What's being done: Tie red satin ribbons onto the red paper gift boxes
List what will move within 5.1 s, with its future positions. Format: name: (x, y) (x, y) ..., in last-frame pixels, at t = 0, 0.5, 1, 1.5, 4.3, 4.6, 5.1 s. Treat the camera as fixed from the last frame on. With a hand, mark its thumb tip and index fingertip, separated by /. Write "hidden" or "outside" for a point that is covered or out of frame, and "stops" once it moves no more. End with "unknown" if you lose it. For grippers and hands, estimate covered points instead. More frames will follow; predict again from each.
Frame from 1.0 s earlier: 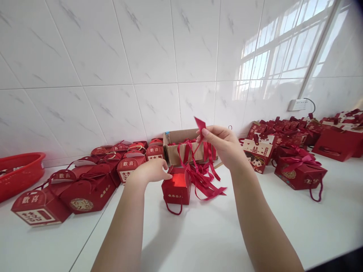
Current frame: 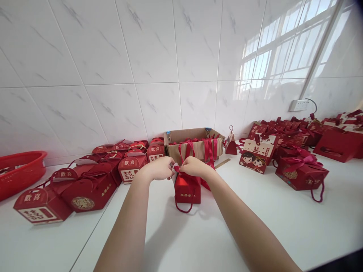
red satin ribbon: (179, 170) (180, 170) (178, 170) (177, 171) (194, 165) (194, 163) (190, 169)
right hand: (181, 171)/(187, 173) (180, 171)/(189, 171) (179, 169)/(185, 173) (178, 168)/(179, 174) (202, 140)/(198, 147) (206, 137)/(199, 141) (196, 167)/(203, 170)

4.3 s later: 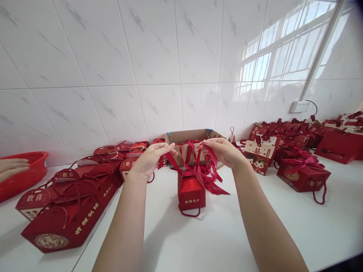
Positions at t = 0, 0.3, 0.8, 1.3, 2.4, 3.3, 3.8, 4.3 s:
red gift box with gold lettering: (191, 192) (191, 192) (191, 192) (193, 191) (191, 199) (203, 203) (190, 204) (190, 205)
red satin ribbon: (196, 166) (196, 164) (192, 170) (192, 167) (197, 168) (209, 174) (202, 171) (202, 173)
right hand: (205, 141)/(200, 148) (209, 138)/(201, 142) (197, 168)/(205, 170) (202, 163)/(197, 156) (201, 136)/(202, 144) (223, 125)/(221, 127) (218, 130)/(219, 133) (221, 126)/(220, 128)

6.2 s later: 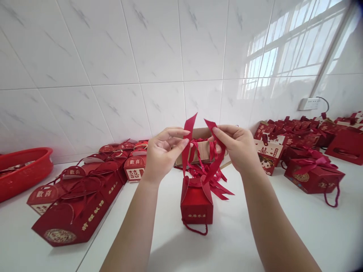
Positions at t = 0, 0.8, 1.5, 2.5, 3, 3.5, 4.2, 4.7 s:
red gift box with gold lettering: (197, 202) (196, 201) (195, 198) (196, 204) (197, 206) (195, 208) (197, 218) (197, 241)
red satin ribbon: (208, 174) (197, 146) (192, 158) (197, 189) (197, 190) (194, 193) (199, 203) (192, 206)
left hand: (189, 140)/(186, 133) (195, 145)/(188, 130) (197, 143)/(191, 145) (149, 196)/(157, 191) (182, 190)/(178, 180) (187, 192)/(181, 192) (177, 234)/(178, 235) (186, 213)/(195, 214)
right hand: (213, 129)/(209, 132) (201, 141)/(192, 140) (211, 153)/(193, 153) (267, 200)/(259, 200) (213, 180)/(214, 188) (201, 188)/(211, 191) (220, 195)/(221, 205) (187, 213)/(195, 218)

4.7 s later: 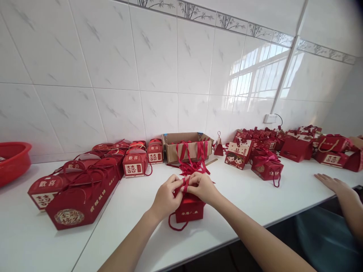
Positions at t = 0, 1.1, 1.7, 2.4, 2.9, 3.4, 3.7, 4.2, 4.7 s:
red gift box with gold lettering: (189, 206) (183, 204) (185, 202) (183, 201) (183, 204) (183, 203) (185, 202) (186, 201) (204, 197)
red satin ribbon: (186, 184) (184, 187) (186, 187) (184, 188) (183, 185) (181, 185) (181, 185) (185, 185) (204, 183)
left hand: (182, 189)/(188, 191) (176, 186)/(178, 186) (175, 186)/(175, 190) (173, 180)/(173, 185) (180, 183)/(171, 190) (177, 189)/(167, 191) (174, 191)/(163, 192) (170, 176)/(166, 182) (180, 187)/(176, 191)
right hand: (182, 188)/(188, 192) (197, 189)/(201, 190) (198, 191)/(202, 196) (200, 199)/(203, 203) (185, 185)/(184, 187) (184, 188)/(184, 191) (185, 188)/(185, 191) (187, 190)/(190, 173) (207, 206)/(220, 174)

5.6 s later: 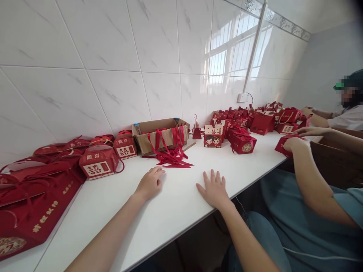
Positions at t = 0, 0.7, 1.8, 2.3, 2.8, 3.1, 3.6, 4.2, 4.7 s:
red gift box with gold lettering: (20, 225) (20, 225) (5, 226) (113, 188) (162, 198) (162, 208) stops
red satin ribbon: (164, 164) (171, 190) (228, 203) (224, 203) (219, 204) (215, 204) (201, 204) (181, 207) (169, 200)
left hand: (159, 180)/(166, 172) (162, 194)/(168, 193) (38, 219)/outside (111, 207)/(73, 180) (151, 220)/(148, 176) (153, 201)/(157, 174) (160, 196)/(166, 184) (160, 178)/(162, 180) (146, 200)/(145, 187)
right hand: (198, 184)/(205, 173) (177, 199)/(170, 204) (265, 197)/(263, 195) unknown

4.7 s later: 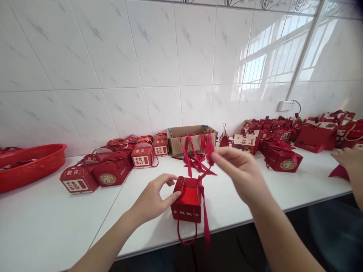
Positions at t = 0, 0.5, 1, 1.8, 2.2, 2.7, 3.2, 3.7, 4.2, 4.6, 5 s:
red gift box with gold lettering: (187, 201) (186, 204) (185, 204) (187, 204) (188, 204) (191, 200) (193, 198) (193, 200) (191, 208) stops
red satin ribbon: (202, 189) (202, 210) (203, 208) (203, 208) (202, 198) (205, 195) (203, 180) (202, 179) (201, 184) (202, 183) (202, 181)
left hand: (178, 189)/(178, 179) (168, 185)/(168, 178) (169, 186)/(167, 178) (171, 185)/(169, 178) (163, 179)/(160, 185) (169, 201)/(176, 196) (167, 187)/(166, 175) (154, 168)/(156, 166) (158, 156)/(163, 154) (172, 148)/(175, 145) (180, 145)/(186, 152)
right hand: (213, 157)/(210, 160) (182, 183)/(184, 193) (182, 179)/(182, 187) (180, 180)/(180, 189) (193, 176)/(192, 180) (218, 217)/(200, 218) (227, 195)/(224, 193) (233, 172)/(234, 172) (240, 149)/(240, 151) (227, 139)/(227, 138) (196, 141)/(197, 144)

